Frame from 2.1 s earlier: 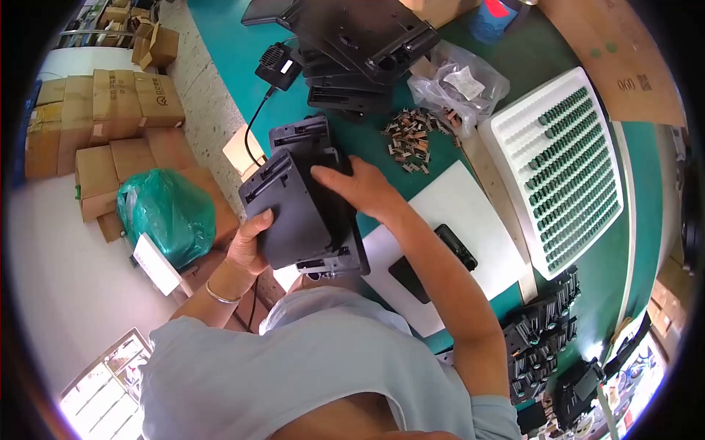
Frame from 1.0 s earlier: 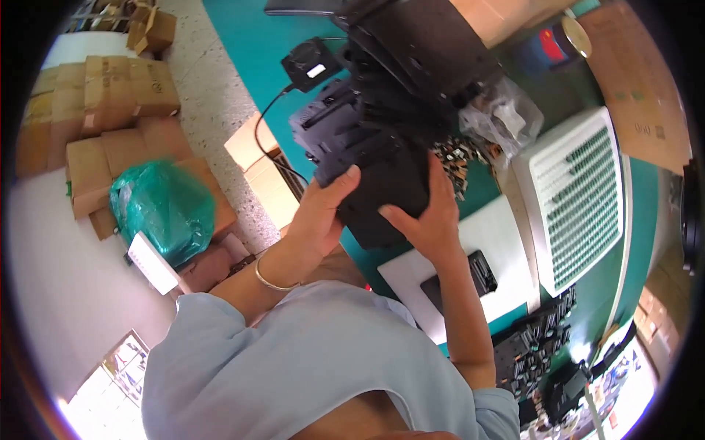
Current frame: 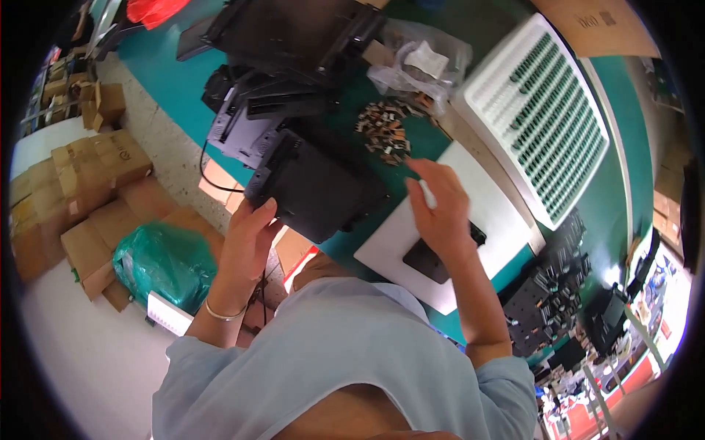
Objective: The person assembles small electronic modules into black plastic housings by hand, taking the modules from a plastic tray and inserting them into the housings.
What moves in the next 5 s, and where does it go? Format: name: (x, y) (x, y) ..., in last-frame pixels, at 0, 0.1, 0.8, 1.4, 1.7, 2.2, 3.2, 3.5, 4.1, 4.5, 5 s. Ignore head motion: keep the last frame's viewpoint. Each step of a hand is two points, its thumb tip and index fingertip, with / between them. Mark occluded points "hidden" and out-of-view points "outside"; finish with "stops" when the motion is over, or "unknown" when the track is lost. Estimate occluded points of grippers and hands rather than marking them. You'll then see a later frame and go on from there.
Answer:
black power adapter with cable: (219, 87) (219, 87) (219, 87) (214, 83) (197, 74) hidden hidden hidden hidden hidden hidden
left hand: (271, 200)/(276, 179) (241, 208)/(245, 188) (225, 100)/(201, 79) (225, 110)/(205, 71) (194, 90)/(180, 62) (172, 110)/(155, 84) (152, 27)/(140, 11) (138, 44)/(123, 29) (170, 172)/(128, 151) (395, 297)/(419, 286) (451, 256)/(472, 236)
right hand: (411, 183)/(411, 163) (439, 198)/(437, 180) (458, 275)/(457, 266) (456, 271)/(455, 261) (438, 295)/(440, 285) unknown

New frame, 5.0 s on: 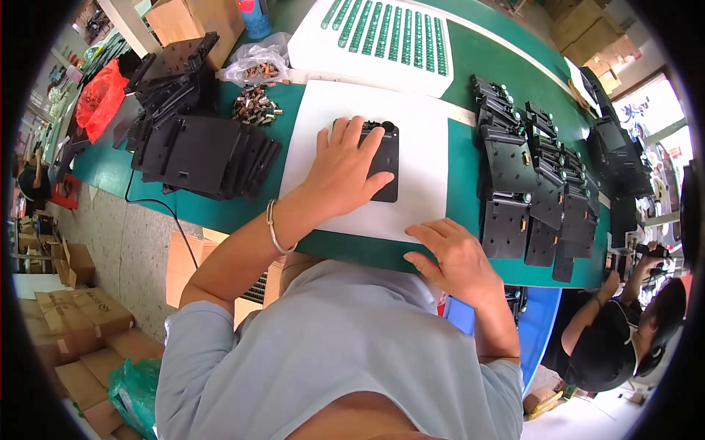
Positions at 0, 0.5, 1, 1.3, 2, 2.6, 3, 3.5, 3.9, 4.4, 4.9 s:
black plastic housing: (377, 165) (369, 176) (384, 205) (392, 204) (398, 207) (396, 206) (395, 208) (382, 204) (380, 193) stops
small round green circuit module: hidden hidden hidden hidden hidden (360, 49) (377, 37) (429, 137) (432, 141) (428, 142) (412, 149)
left hand: (383, 177)/(377, 134) (370, 150)/(371, 130) (389, 177)/(392, 157) (399, 176)/(401, 158) (409, 178)/(408, 160) (408, 176)/(406, 160) (407, 180)/(406, 164) (390, 181)/(396, 161) (386, 169)/(391, 149) stops
right hand: (414, 257)/(416, 233) (414, 249)/(422, 220) (436, 243)/(441, 218) (426, 186)/(423, 163) (362, 40)/(360, 41) (367, 51)/(367, 51) (382, 41)/(387, 39) (436, 148)/(439, 145) (437, 148)/(439, 135) (429, 148)/(432, 138) (415, 158)/(415, 144)

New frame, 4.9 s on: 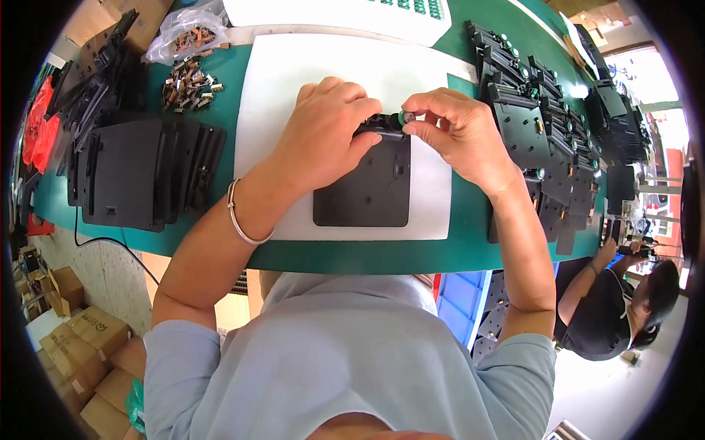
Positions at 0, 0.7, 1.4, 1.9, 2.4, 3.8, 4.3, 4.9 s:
small round green circuit module: (407, 117) (400, 121) (399, 123) (398, 122) (400, 122) (392, 121) (406, 125) (406, 124)
right hand: (410, 128)/(410, 110) (407, 127)/(402, 112) (405, 129)/(405, 117) (402, 127)/(403, 119) (414, 123)/(415, 119) (402, 124)/(400, 117) (403, 96)/(402, 85) (238, 80)/(231, 76)

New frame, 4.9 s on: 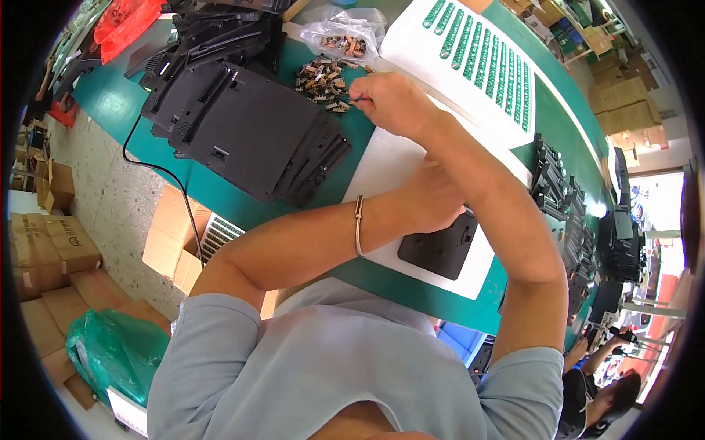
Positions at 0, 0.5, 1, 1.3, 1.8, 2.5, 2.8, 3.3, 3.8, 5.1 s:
small copper-colored switch: (352, 102) (480, 142) (487, 173) (484, 174) (486, 174) (488, 169) (487, 174) (487, 171) (488, 173) (479, 241)
left hand: (476, 193)/(485, 182) (455, 210)/(463, 194) unknown
right hand: (361, 103)/(357, 96) (482, 146)/(482, 149) (491, 178)/(487, 178) (486, 177)/(486, 170) (487, 179)/(483, 168) (494, 172)/(492, 163) (493, 176)/(488, 166) (486, 175)/(489, 170) (486, 178)/(488, 170) (477, 250)/(484, 236)

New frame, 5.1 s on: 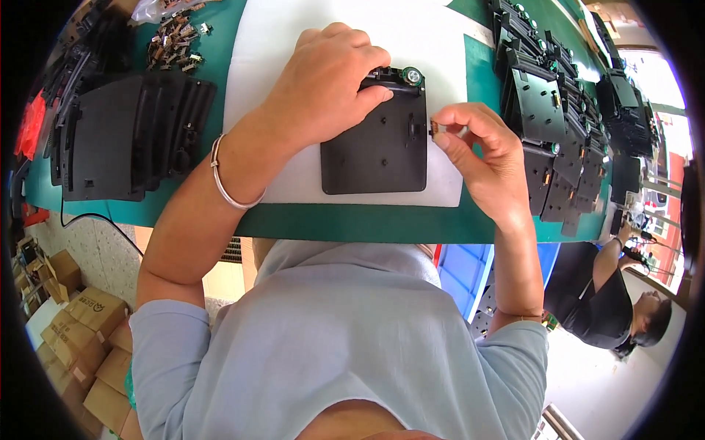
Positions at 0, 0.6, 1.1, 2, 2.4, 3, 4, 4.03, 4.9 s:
black plastic housing: (374, 133) (373, 136) (374, 136) (385, 142) (383, 122) (379, 105) (539, 169) (552, 165) (576, 68)
small round green circuit module: (412, 76) (413, 76) (416, 75) (428, 84) (421, 66) (380, 36) (547, 100) (556, 97) (578, 59)
small copper-colored switch: (434, 129) (419, 125) (425, 125) (429, 134) (423, 119) (404, 89) (545, 151) (556, 148) (581, 73)
left hand: (379, 91)/(381, 64) (379, 91)/(382, 65) (383, 92)/(385, 64) (393, 101)/(393, 76) (389, 81)/(389, 53) (357, 60)/(355, 33) (346, 49)/(349, 37) (345, 52)/(348, 40) (321, 70)/(326, 63)
right hand: (436, 141)/(438, 119) (423, 136)/(424, 118) (421, 137)/(424, 114) (424, 141)/(425, 125) (458, 143)/(458, 131) (439, 143)/(421, 145) (554, 207)/(546, 198) (566, 200)/(557, 194) (584, 89)/(581, 89)

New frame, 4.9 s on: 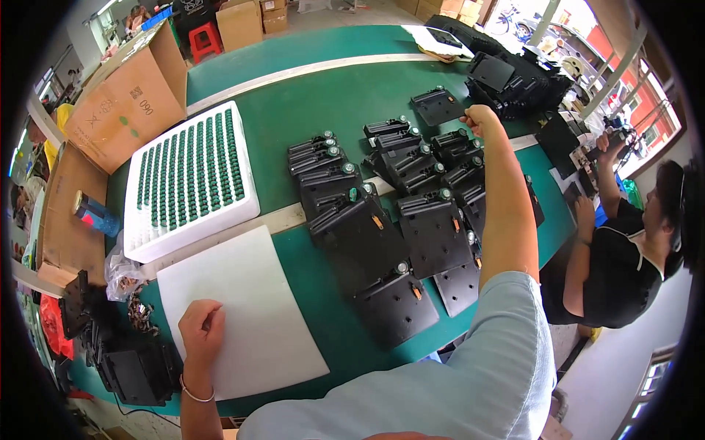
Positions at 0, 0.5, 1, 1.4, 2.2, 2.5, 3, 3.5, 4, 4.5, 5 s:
small copper-colored switch: (451, 100) (455, 114) hidden hidden hidden hidden hidden hidden hidden hidden hidden
black plastic housing: (132, 376) (132, 376) (132, 376) (132, 376) (119, 371) (247, 342) (260, 347) (263, 347) (254, 345) (255, 345) (264, 343)
left hand: (218, 312)/(217, 308) (220, 312)/(219, 308) (231, 310)/(227, 304) (248, 298)/(245, 294) (247, 282)/(246, 270) (203, 274)/(212, 266) (252, 320)/(244, 301) (253, 322)/(244, 306) (247, 320)/(237, 303) (249, 320)/(240, 304) (262, 315)/(251, 299)
right hand: (463, 113)/(459, 117) (469, 130)/(475, 135) (434, 90)/(439, 94) (170, 253)/(170, 241) (156, 403)/(124, 331) (311, 338)/(251, 333) (292, 356)/(285, 343) (320, 346)/(315, 326) (311, 341)/(304, 325) (237, 290)/(237, 274) (177, 191)/(178, 193)

